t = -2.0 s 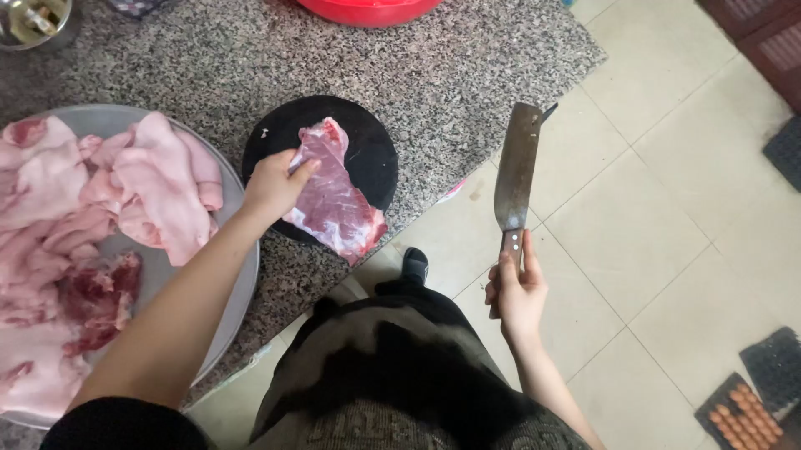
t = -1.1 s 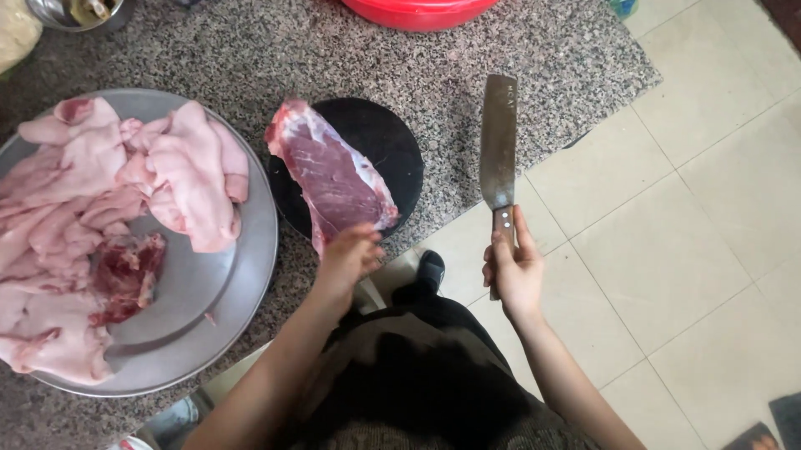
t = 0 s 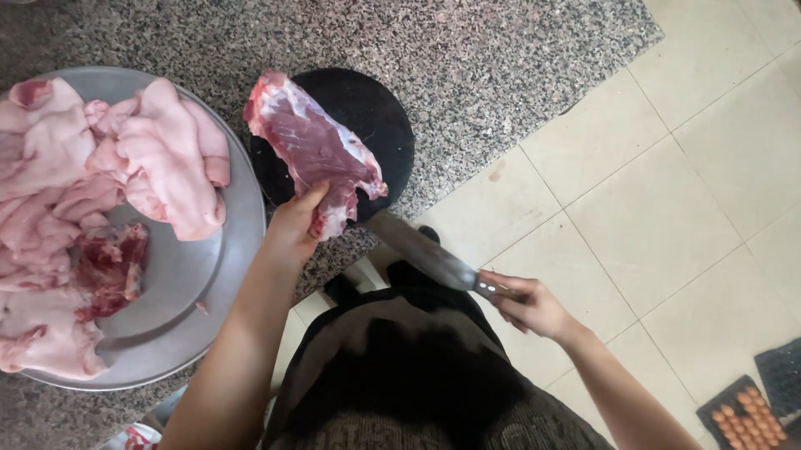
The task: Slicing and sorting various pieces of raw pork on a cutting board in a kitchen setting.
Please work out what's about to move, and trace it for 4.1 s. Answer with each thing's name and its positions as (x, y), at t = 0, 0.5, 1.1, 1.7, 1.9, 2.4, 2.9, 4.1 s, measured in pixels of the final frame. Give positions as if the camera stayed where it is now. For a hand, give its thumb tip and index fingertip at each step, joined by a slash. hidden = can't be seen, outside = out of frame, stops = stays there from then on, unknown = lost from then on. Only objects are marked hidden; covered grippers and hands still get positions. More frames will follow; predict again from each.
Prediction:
slab of lean raw pork: (315, 150) (316, 152) (334, 167) stops
wooden-handled cleaver knife: (444, 265) (406, 200) (434, 179) (347, 100) (341, 101) (307, 84) (291, 83) (319, 99)
left hand: (323, 185)/(331, 181) (336, 190)/(338, 189) (303, 161)/(297, 158) (284, 105)/(251, 84) (280, 107)/(247, 83) (282, 106)/(250, 82) (281, 104)/(246, 84) (332, 132)/(303, 105)
right hand: (499, 304)/(483, 273) (438, 239)/(432, 209) (460, 238)/(468, 200) (398, 141)/(386, 108) (396, 140)/(379, 106) (358, 117)/(340, 86) (338, 115)/(320, 83) (367, 134)/(350, 102)

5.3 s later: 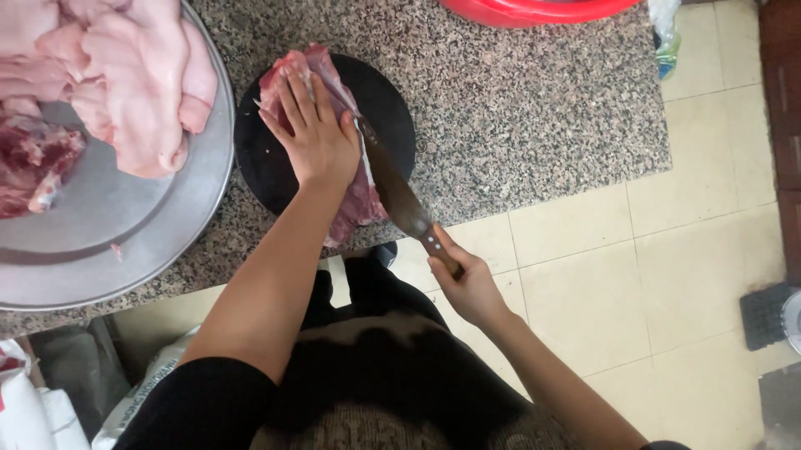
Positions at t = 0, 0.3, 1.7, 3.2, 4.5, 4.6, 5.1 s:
slab of lean raw pork: (329, 144) (330, 138) (304, 114) (289, 119) (329, 139) (328, 143) (316, 131)
wooden-handled cleaver knife: (403, 204) (414, 234) (368, 148) (451, 278) (431, 180) (419, 190) (384, 181)
left hand: (346, 113)/(310, 75) (343, 113)/(313, 73) (361, 170)/(350, 129) (322, 165)/(327, 145) (346, 168)/(332, 132) (352, 148)/(323, 125) (328, 113)/(318, 113)
right hand: (430, 263)/(434, 226) (436, 293)/(443, 257) (393, 213)/(398, 176) (452, 316)/(456, 295) (434, 260)/(453, 226) (426, 259)/(445, 226) (408, 242)/(416, 210)

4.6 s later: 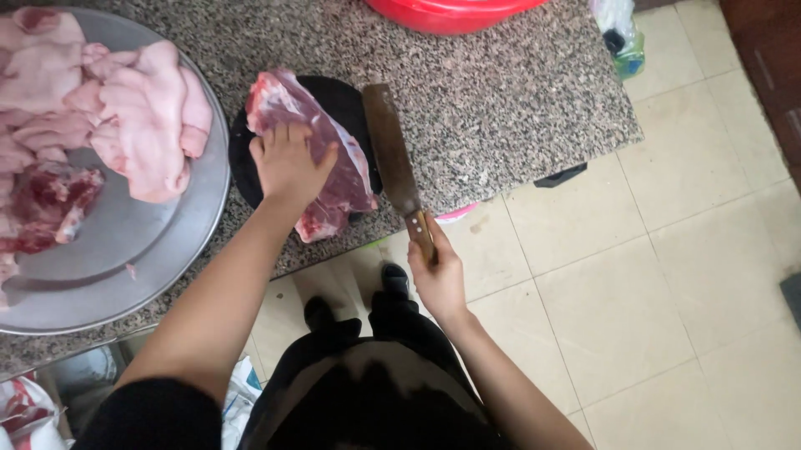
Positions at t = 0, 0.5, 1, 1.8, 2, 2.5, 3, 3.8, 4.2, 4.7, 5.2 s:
slab of lean raw pork: (315, 153) (303, 142) (308, 139) (311, 141) (315, 142) (307, 142) (275, 142) (288, 146) (293, 144) (290, 140) (288, 133)
wooden-handled cleaver knife: (399, 177) (367, 176) (352, 153) (370, 220) (385, 246) (445, 255) (341, 180) (328, 227) (337, 299) (383, 248) (318, 198)
left hand: (335, 150)/(307, 134) (310, 122)/(301, 123) (309, 124)/(302, 120) (298, 122)/(293, 123) (293, 123)/(287, 122) (309, 186)/(337, 175) (311, 189)/(297, 189) (308, 182)/(306, 152) (295, 176)/(300, 145) (305, 196)/(296, 190) (289, 155)/(271, 149)
right hand: (415, 243)/(429, 210) (397, 232)/(402, 201) (375, 204)/(377, 174) (398, 273)/(398, 240) (412, 295)/(412, 260) (462, 312)/(469, 279) (355, 236)/(369, 207) (337, 282)/(348, 247) (351, 355)/(362, 319) (383, 313)/(404, 278) (320, 256)/(340, 225)

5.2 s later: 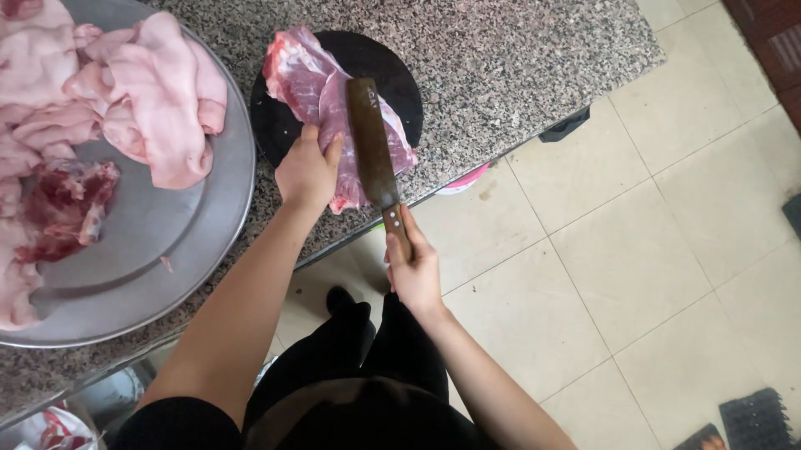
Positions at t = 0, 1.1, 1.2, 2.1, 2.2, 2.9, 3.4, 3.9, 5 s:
slab of lean raw pork: (335, 115) (335, 114) (335, 115) (362, 136) (368, 134) (360, 130) stops
wooden-handled cleaver knife: (379, 177) (368, 211) (370, 225) (457, 182) (447, 146) (402, 134) (378, 106) (371, 106) (418, 132)
left hand: (340, 137)/(317, 135) (329, 138)/(312, 139) (329, 138)/(312, 140) (370, 104)/(336, 57) (361, 85)/(329, 46) (334, 86)/(307, 54) (353, 97)/(306, 56) (334, 95)/(301, 58) (330, 85)/(296, 87)
right hand: (389, 237)/(403, 203) (378, 271)/(389, 232) (384, 283)/(393, 244) (473, 246)/(484, 210) (468, 213)/(476, 176) (434, 184)/(429, 156) (412, 152)/(406, 123) (398, 151)/(392, 122) (452, 191)/(451, 157)

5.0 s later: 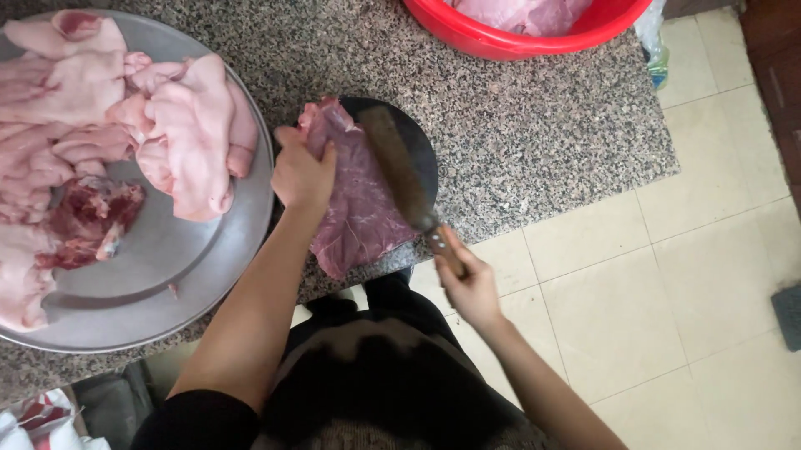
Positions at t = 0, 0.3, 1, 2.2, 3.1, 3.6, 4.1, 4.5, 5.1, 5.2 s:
wooden-handled cleaver knife: (412, 199) (379, 189) (360, 176) (412, 242) (356, 191) (341, 181) (349, 161) (364, 190) (359, 213) (365, 221)
left hand: (330, 143)/(296, 139) (317, 140)/(292, 143) (316, 138)/(295, 142) (309, 140)/(299, 145) (308, 140)/(296, 158) (308, 144)/(294, 159) (308, 154)/(279, 153) (317, 180)/(305, 175) (328, 215)/(325, 205) (326, 214)/(322, 207)
right hand: (436, 264)/(441, 228) (402, 248)/(410, 215) (386, 234)/(390, 201) (446, 297)/(446, 261) (382, 251)/(385, 208) (367, 234)/(368, 195) (369, 217)/(375, 178) (383, 249)/(392, 212) (382, 268)/(388, 232) (390, 282)/(394, 247)

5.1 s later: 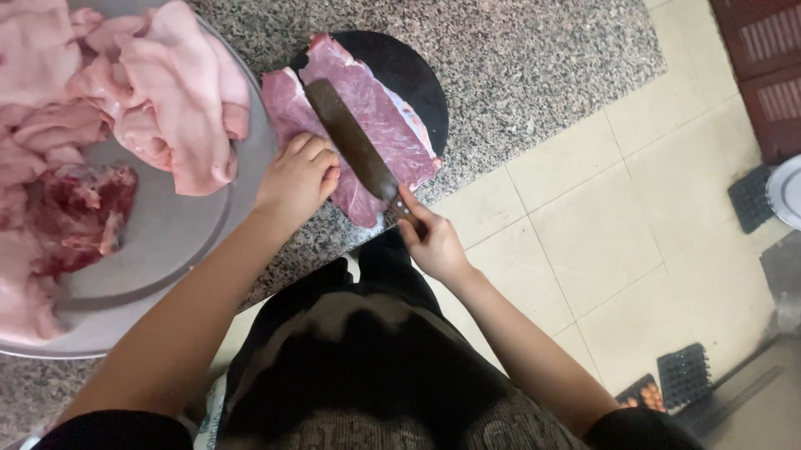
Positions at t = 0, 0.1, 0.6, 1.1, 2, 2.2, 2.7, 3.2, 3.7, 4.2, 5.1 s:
slab of lean raw pork: (352, 130) (353, 128) (355, 131) (358, 120) (340, 137) (340, 136) (344, 140) (337, 139) (342, 141) (347, 139) (332, 5)
wooden-handled cleaver knife: (369, 166) (376, 175) (377, 154) (380, 171) (431, 180) (433, 176) (404, 195) (366, 180) (437, 263) (430, 253) (448, 98)
left hand: (336, 172)/(330, 161) (334, 170)/(328, 163) (332, 161)/(325, 150) (326, 164)/(326, 144) (333, 166)/(308, 171) (314, 171)/(312, 166) (325, 202)/(298, 176) (338, 221)/(318, 190) (365, 201)/(355, 210) (350, 189)/(350, 201) (323, 80)/(317, 84)
right hand: (399, 222)/(401, 184) (409, 235)/(409, 200) (409, 214)/(412, 178) (415, 230)/(413, 197) (443, 247)/(459, 209) (444, 247)/(461, 208) (426, 259)/(436, 221) (389, 251)/(399, 213) (457, 309)/(462, 279) (474, 288)/(462, 258) (477, 138)/(466, 94)

